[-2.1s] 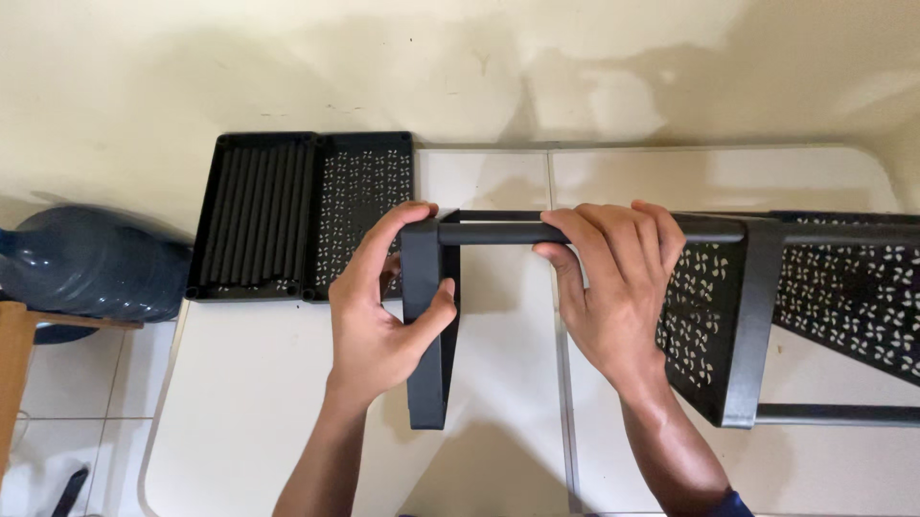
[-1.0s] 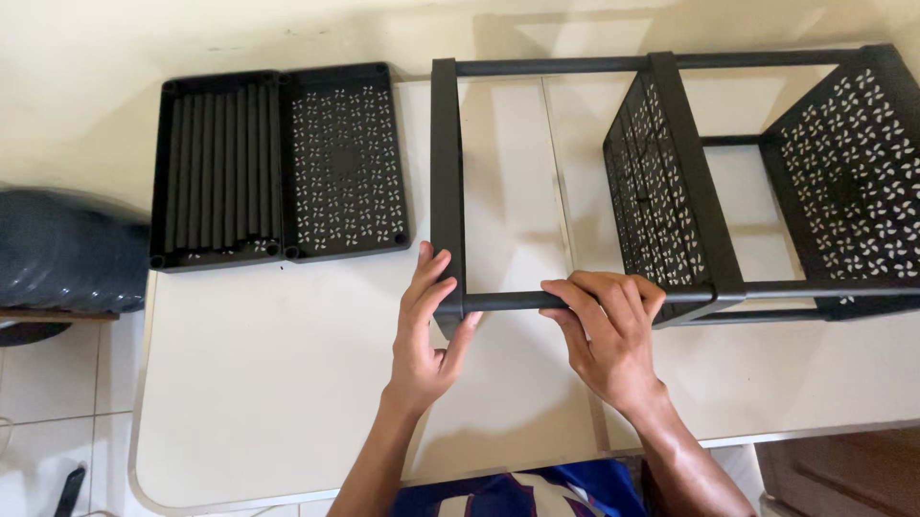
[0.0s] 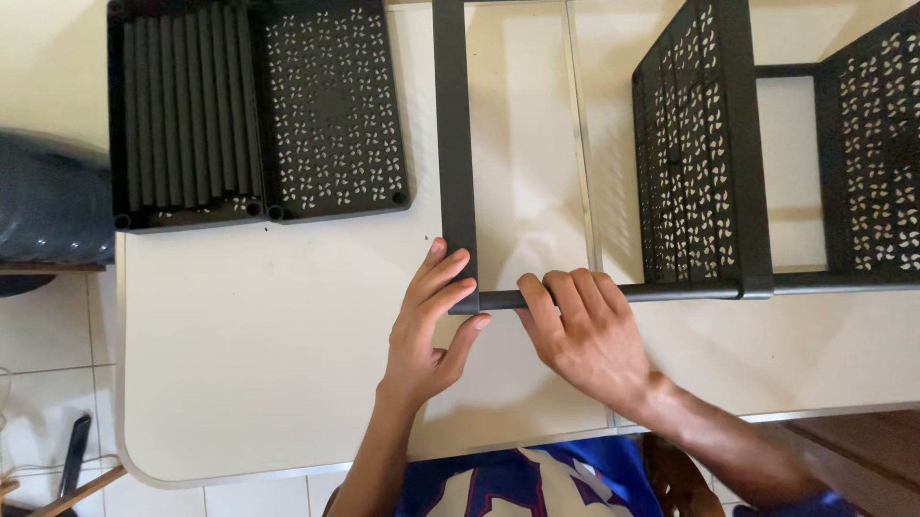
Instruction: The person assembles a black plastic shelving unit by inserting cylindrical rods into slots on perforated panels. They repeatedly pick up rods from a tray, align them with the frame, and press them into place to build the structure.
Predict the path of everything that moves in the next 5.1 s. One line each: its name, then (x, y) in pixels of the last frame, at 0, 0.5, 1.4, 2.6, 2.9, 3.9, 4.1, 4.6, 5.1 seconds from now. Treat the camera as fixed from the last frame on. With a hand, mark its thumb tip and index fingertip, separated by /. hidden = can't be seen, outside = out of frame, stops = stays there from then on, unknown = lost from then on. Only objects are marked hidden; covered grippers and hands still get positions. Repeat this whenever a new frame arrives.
black plastic shelving unit: (697, 151) (692, 158) (686, 156) (687, 144) (697, 151) (687, 168) (686, 163) (692, 161) (685, 160)
right hand: (530, 305)/(531, 278) (519, 291)/(550, 303) (529, 324)/(547, 310) (511, 289)/(547, 303) (519, 312)/(545, 300) (510, 290)/(546, 313) (509, 286)/(550, 311) (519, 328)/(545, 312) (503, 326)/(516, 293)

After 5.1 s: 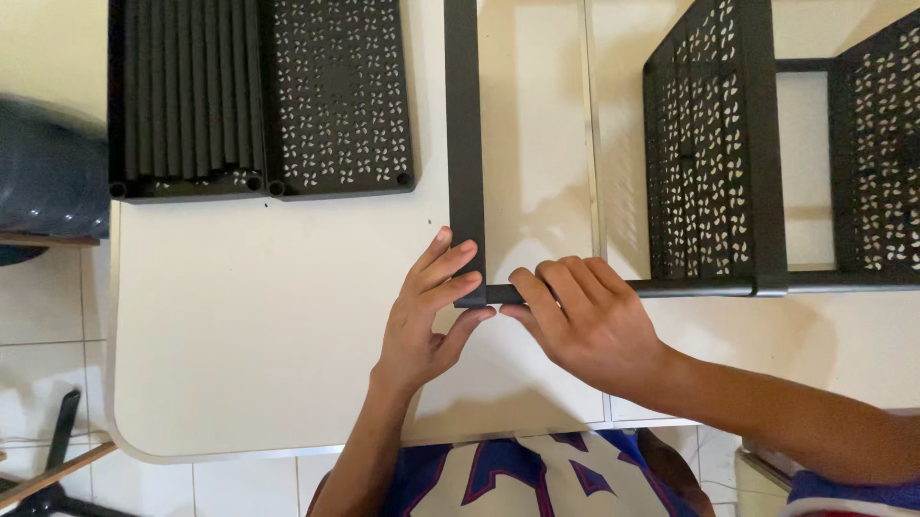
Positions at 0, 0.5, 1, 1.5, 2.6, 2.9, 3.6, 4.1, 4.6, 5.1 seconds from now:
right hand: (509, 313)/(525, 279) (518, 312)/(549, 302) (513, 298)/(542, 311) (526, 308)/(549, 280) (522, 305)/(540, 295) (524, 311)/(543, 279) (530, 300)/(556, 305) (526, 300)/(548, 300) (525, 303)/(546, 291) (522, 309)/(543, 280)

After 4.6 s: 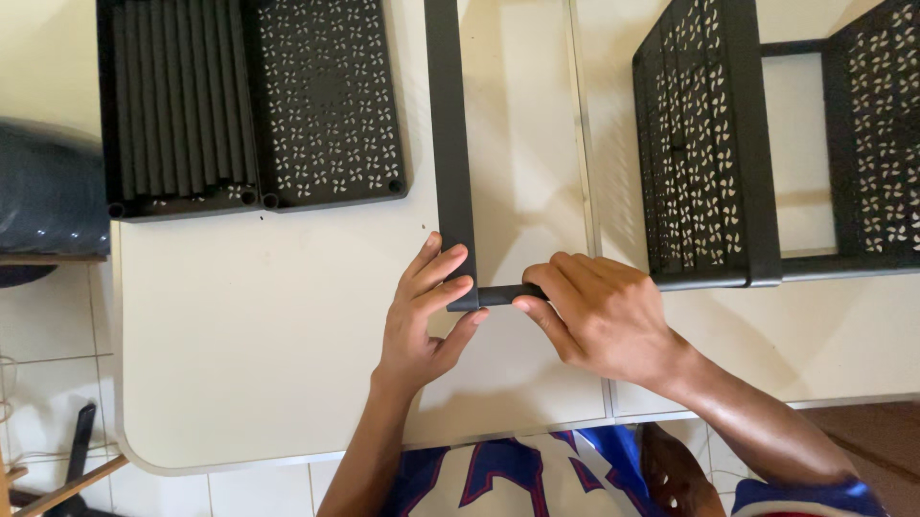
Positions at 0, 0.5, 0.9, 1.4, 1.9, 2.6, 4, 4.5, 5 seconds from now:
right hand: (518, 302)/(538, 289) (516, 308)/(535, 279) (518, 302)/(531, 269) (517, 301)/(538, 289) (520, 304)/(534, 272) (526, 299)/(541, 296) stops

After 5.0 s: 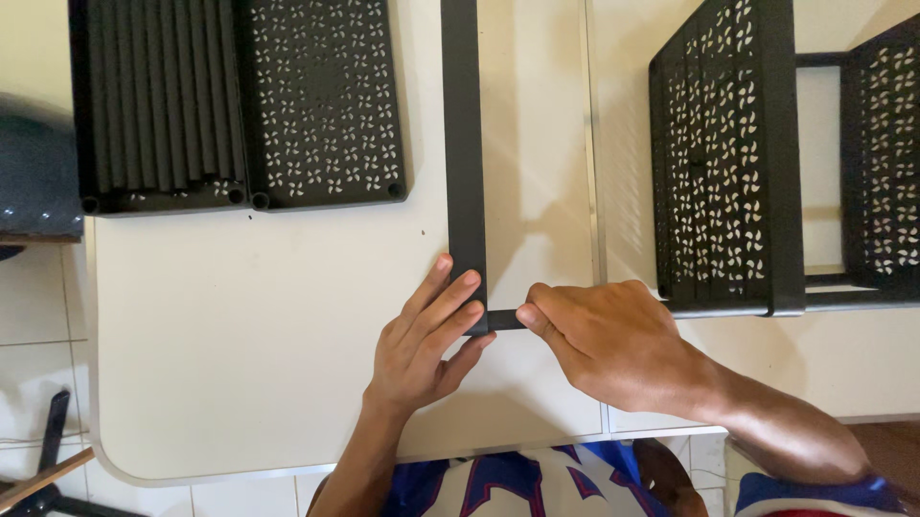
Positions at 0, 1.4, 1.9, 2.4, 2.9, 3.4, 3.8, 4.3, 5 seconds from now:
black plastic shelving unit: (726, 158) (729, 159) (744, 156) (699, 150) (673, 151) (670, 152) stops
black cylindrical rod: (628, 313) (624, 315) (621, 309) (574, 311) (563, 325) (558, 337) stops
left hand: (492, 329)/(477, 303) (476, 325)/(471, 287) (557, 352)/(553, 317) (599, 339)/(624, 298) (607, 325)/(601, 289) (603, 339)/(588, 311) (613, 336)/(599, 306) (600, 329)/(599, 298) (603, 339)/(590, 313)
right hand: (526, 315)/(545, 322) (524, 329)/(540, 326) (608, 328)/(606, 293) (701, 302)/(728, 260) (681, 310)/(723, 272) (682, 315)/(719, 281) stops

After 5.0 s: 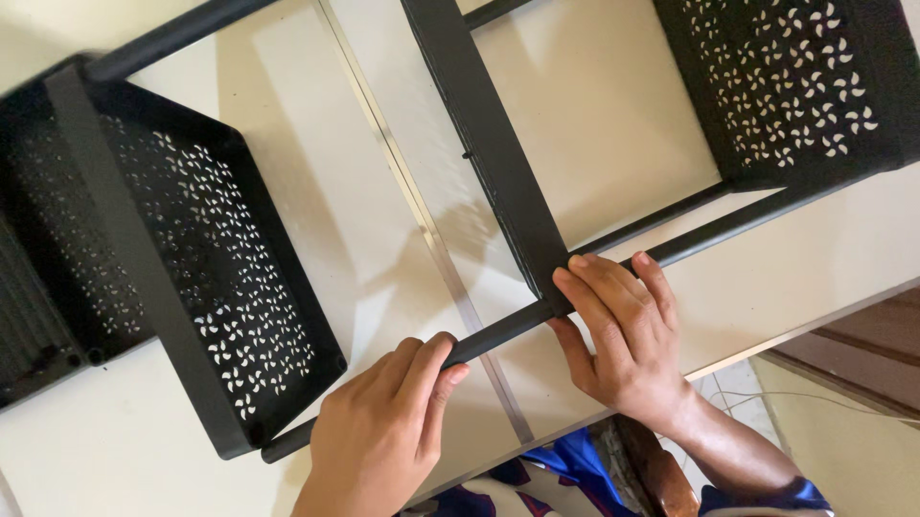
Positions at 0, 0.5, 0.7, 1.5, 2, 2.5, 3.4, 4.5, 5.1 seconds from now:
left hand: (458, 369)/(442, 344) (434, 354)/(434, 333) (441, 362)/(435, 334) (454, 370)/(438, 345) (427, 358)/(427, 339) (447, 367)/(429, 337) (428, 360)/(423, 343) (438, 372)/(424, 341) (431, 372)/(420, 351)

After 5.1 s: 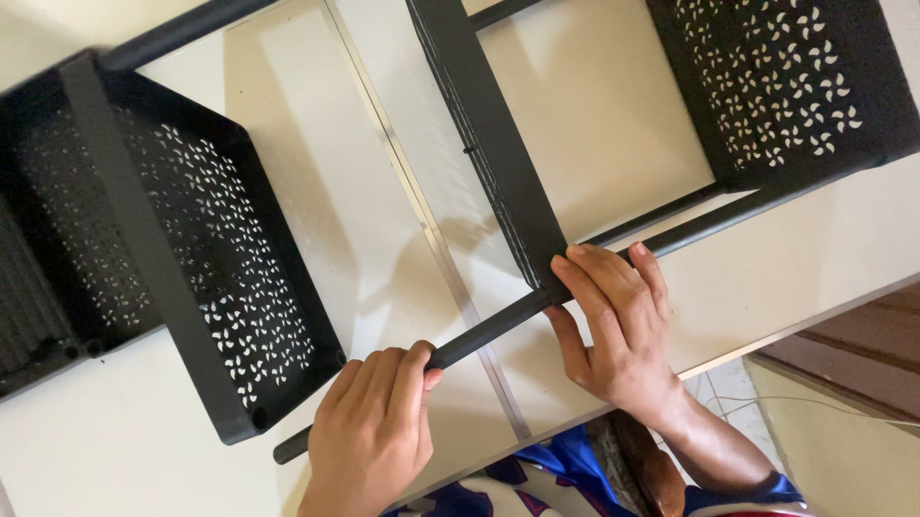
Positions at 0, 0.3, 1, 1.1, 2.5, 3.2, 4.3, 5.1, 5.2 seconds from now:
black plastic shelving unit: (492, 144) (492, 144) (488, 116) stops
black cylindrical rod: (413, 375) (415, 373) (403, 370) (394, 386) (155, 428) (175, 468) (189, 419) (157, 446) (153, 450)
left hand: (430, 367)/(420, 346) (428, 366)/(420, 345) (400, 378)/(403, 356) (386, 402)/(389, 376) (119, 486)/(104, 471) (143, 495)/(130, 466) (219, 467)/(200, 458) (275, 470)/(272, 451) (273, 472)/(269, 451)
right hand: (553, 300)/(565, 261) (553, 298)/(565, 259) (535, 313)/(538, 280) (507, 336)/(498, 309) (280, 455)/(265, 432) (289, 440)/(253, 430) (184, 382)/(90, 334) (13, 471)/outside (14, 472)/outside

